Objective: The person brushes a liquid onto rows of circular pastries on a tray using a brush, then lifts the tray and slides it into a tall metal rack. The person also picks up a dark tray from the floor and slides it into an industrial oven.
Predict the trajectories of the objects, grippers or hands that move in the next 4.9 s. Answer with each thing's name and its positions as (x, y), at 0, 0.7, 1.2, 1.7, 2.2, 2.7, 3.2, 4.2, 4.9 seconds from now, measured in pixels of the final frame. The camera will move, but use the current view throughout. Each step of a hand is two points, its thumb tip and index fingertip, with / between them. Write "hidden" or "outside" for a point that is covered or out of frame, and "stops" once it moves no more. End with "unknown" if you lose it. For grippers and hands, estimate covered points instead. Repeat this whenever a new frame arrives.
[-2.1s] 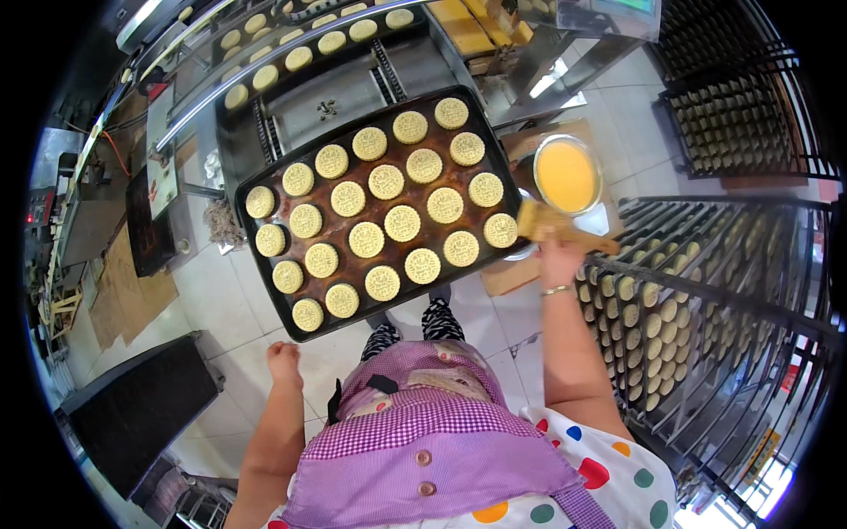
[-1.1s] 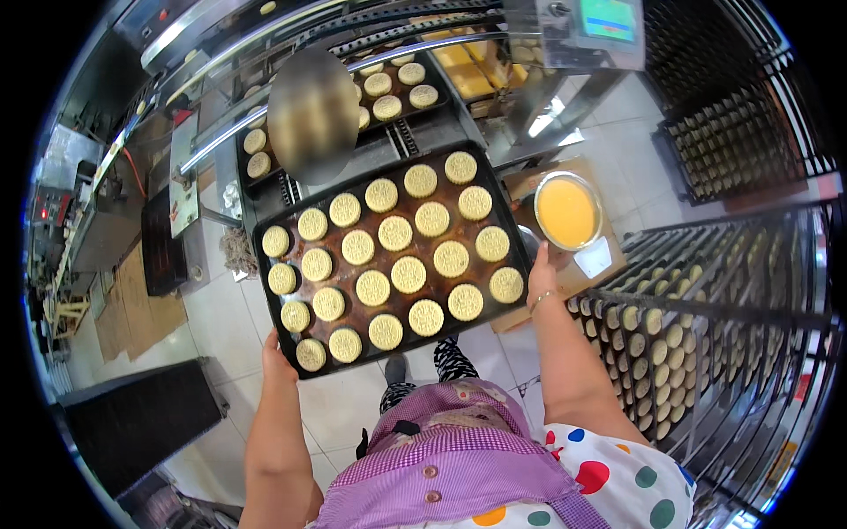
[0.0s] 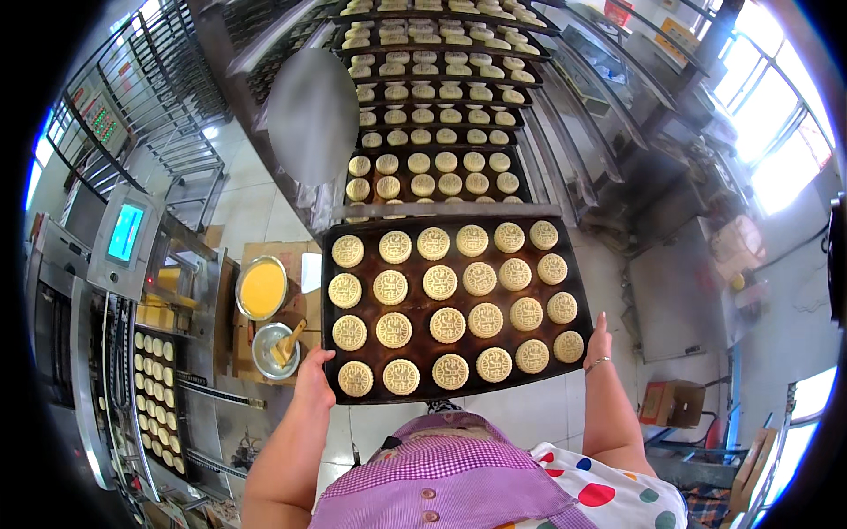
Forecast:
black tray of round pastries: (453, 308) (425, 169) (406, 210) hidden hidden hidden hidden hidden hidden
left hand: (331, 353)/(337, 337) (337, 368)/(328, 351) (367, 520)/(360, 512) outside outside outside outside outside outside
right hand: (604, 312)/(592, 326) (449, 233)/(439, 232) (352, 407)/(351, 405) (316, 505)/(313, 499) (263, 522)/(261, 518) outside outside (215, 522)/(217, 519) (219, 522)/(221, 520)

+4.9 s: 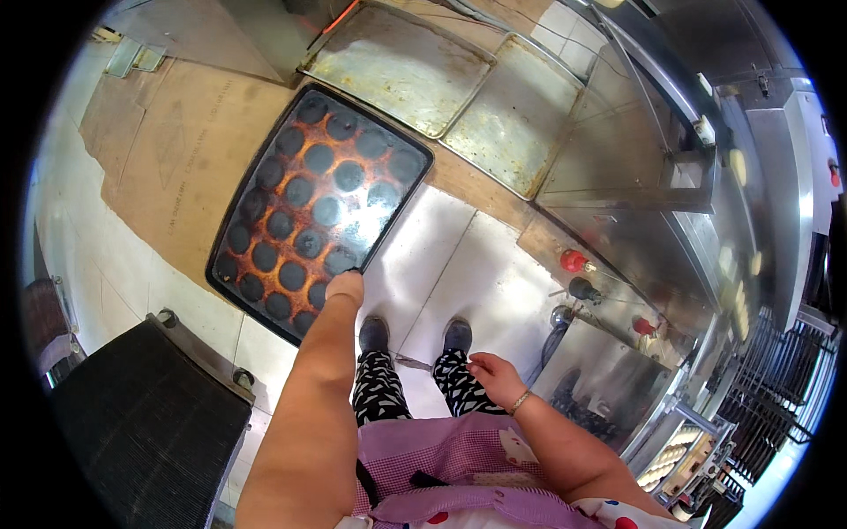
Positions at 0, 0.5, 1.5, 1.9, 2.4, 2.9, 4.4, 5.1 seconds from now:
empty dark baking tray: (319, 214) (342, 226) (679, 523) hidden hidden hidden hidden hidden
empty dark baking tray: hidden (332, 238) (137, 407) (580, 415) (727, 337) (736, 329) hidden hidden
left hand: (355, 284)/(355, 285) (371, 327)/(367, 323) unknown
right hand: (473, 367)/(470, 358) (438, 346)/(435, 331) (647, 512)/(649, 502) (738, 492)/(742, 487) (796, 393)/(797, 391) (832, 261)/(822, 281) unknown

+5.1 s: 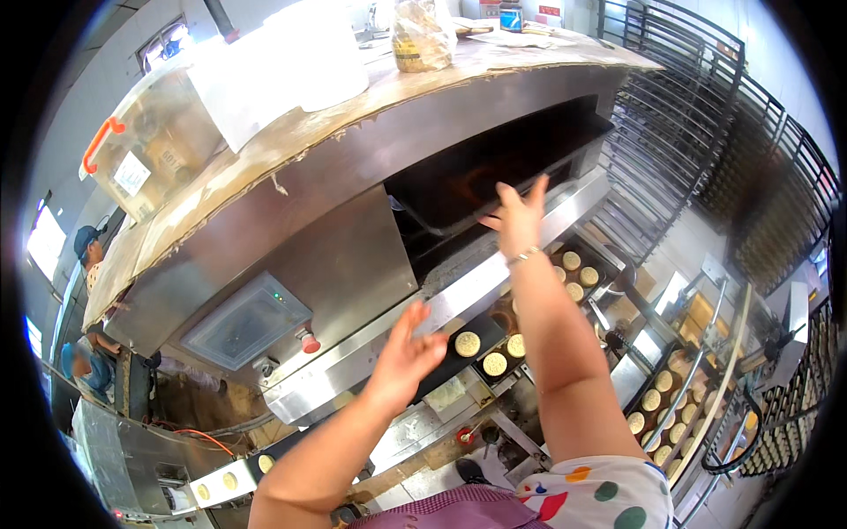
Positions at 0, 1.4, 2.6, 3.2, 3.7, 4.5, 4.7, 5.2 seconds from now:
black tray of round pastries: (668, 410) (668, 410) (668, 410) (668, 410) (668, 410) (667, 487) (678, 490) (692, 487)
wooden pastry brush: hidden hidden (733, 446) (733, 446) (733, 446) (733, 446) (734, 441) (763, 393)
left hand: (434, 352)/(412, 307) outside outside outside (698, 518)/(693, 516) (695, 524)/(693, 524) (699, 527)/(697, 528) outside
right hand: (499, 185)/(538, 177) outside unknown

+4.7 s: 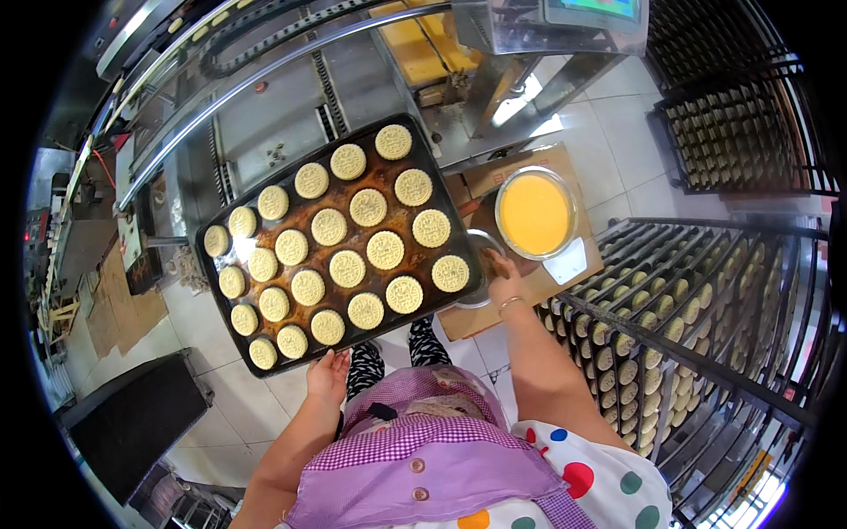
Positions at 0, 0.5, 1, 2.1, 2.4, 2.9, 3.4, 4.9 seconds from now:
black tray of round pastries: (333, 246) (341, 252) (338, 250) (337, 264) stops
wooden pastry brush: (494, 264) (587, 224) (572, 236) (356, 172) (315, 190) (396, 167) (384, 220) (565, 230)
left hand: (332, 351)/(331, 348) (332, 358)/(333, 357) (334, 358)/(334, 356) (308, 395)/(308, 395) (299, 400)/(298, 400) (298, 405)/(297, 404) (301, 400)/(299, 398) (311, 385)/(414, 517)
right hand: (489, 268)/(489, 252) (572, 224)/(579, 214) (559, 235)/(566, 225) (348, 183)/(356, 160) (306, 203)/(308, 179) (377, 175)/(387, 162) (368, 234)/(374, 215) (557, 232)/(566, 219)

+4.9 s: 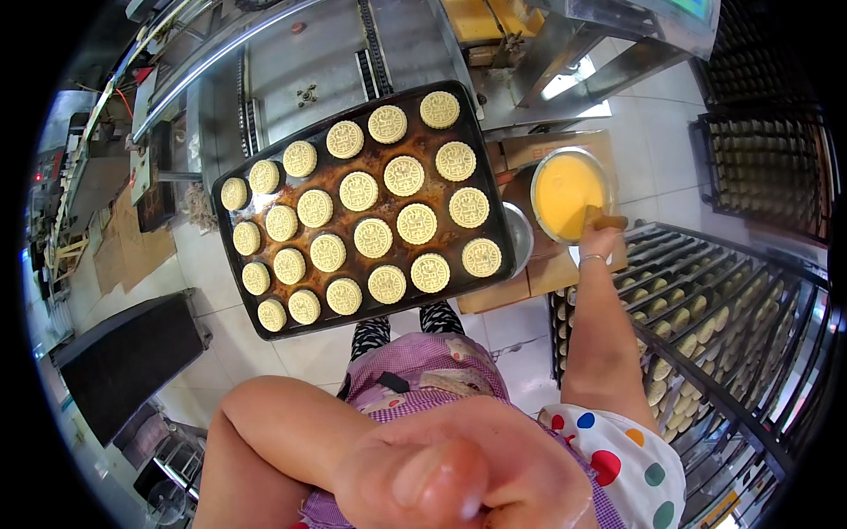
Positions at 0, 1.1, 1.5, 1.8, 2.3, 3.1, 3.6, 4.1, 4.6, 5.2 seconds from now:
wooden pastry brush: (600, 222) (376, 255) (486, 224) (316, 257) (421, 243) (406, 291) (454, 273) (350, 283) (259, 295) (284, 301)
left hand: (324, 375)/outside (182, 329)/(197, 358) (216, 361)/(225, 374) (216, 356)/(221, 366) (223, 360)/(227, 368) (246, 355)/(248, 362) (254, 361)/(256, 367) (240, 372)/(243, 378) (236, 384)/(239, 389) (240, 374)/(244, 379)
right hand: (592, 222)/(603, 212) (355, 265)/(372, 231) (452, 226)/(472, 199) (307, 268)/(315, 238) (398, 251)/(410, 242) (391, 300)/(401, 278) (438, 282)/(451, 256) (343, 296)/(341, 273) (256, 300)/(267, 289) (280, 301)/(295, 294)

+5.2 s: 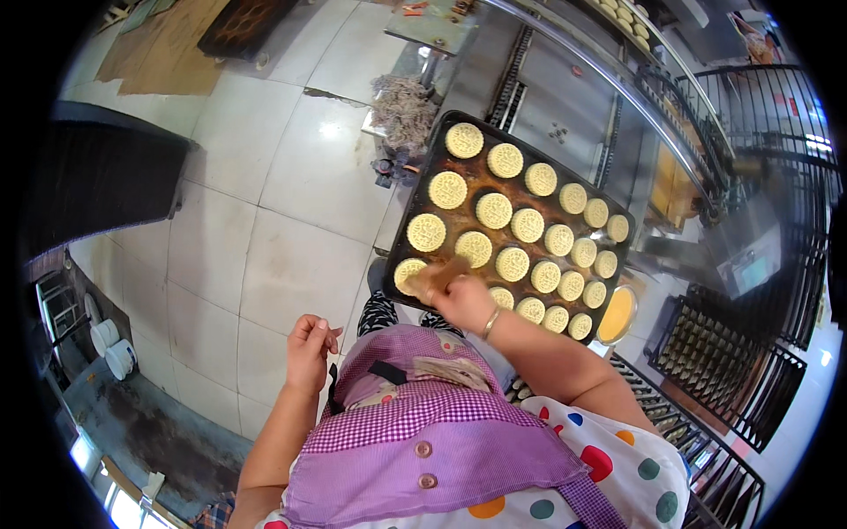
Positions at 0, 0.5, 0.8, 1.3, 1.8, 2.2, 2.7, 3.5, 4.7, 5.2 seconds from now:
black tray of round pastries: (519, 235) (519, 235) (519, 235) (519, 235) (519, 235) (519, 235) (519, 235) (520, 237) (507, 338) (533, 459)
wooden pastry brush: (437, 276) (577, 318) (647, 258) (656, 274) (652, 345) (595, 355) (633, 368) (620, 365) hidden (596, 440)
left hand: (324, 321)/(324, 329) (384, 320)/(382, 327) (436, 321)/(433, 329) (479, 326)/(477, 333) (464, 328)/(461, 336) (424, 321)/(419, 326) (363, 276)/(357, 273) (374, 221)/(362, 215) (408, 274)/(420, 263) (570, 460)/(584, 433)
right hand: (442, 277)/(449, 276) (499, 304)/(496, 290) (607, 254)/(607, 261) (617, 264)/(617, 262) (595, 337)/(599, 328) (489, 318)/(497, 302) (589, 339)/(597, 335) (578, 346)/(567, 339) (523, 446)/(504, 436) outside/(463, 524)

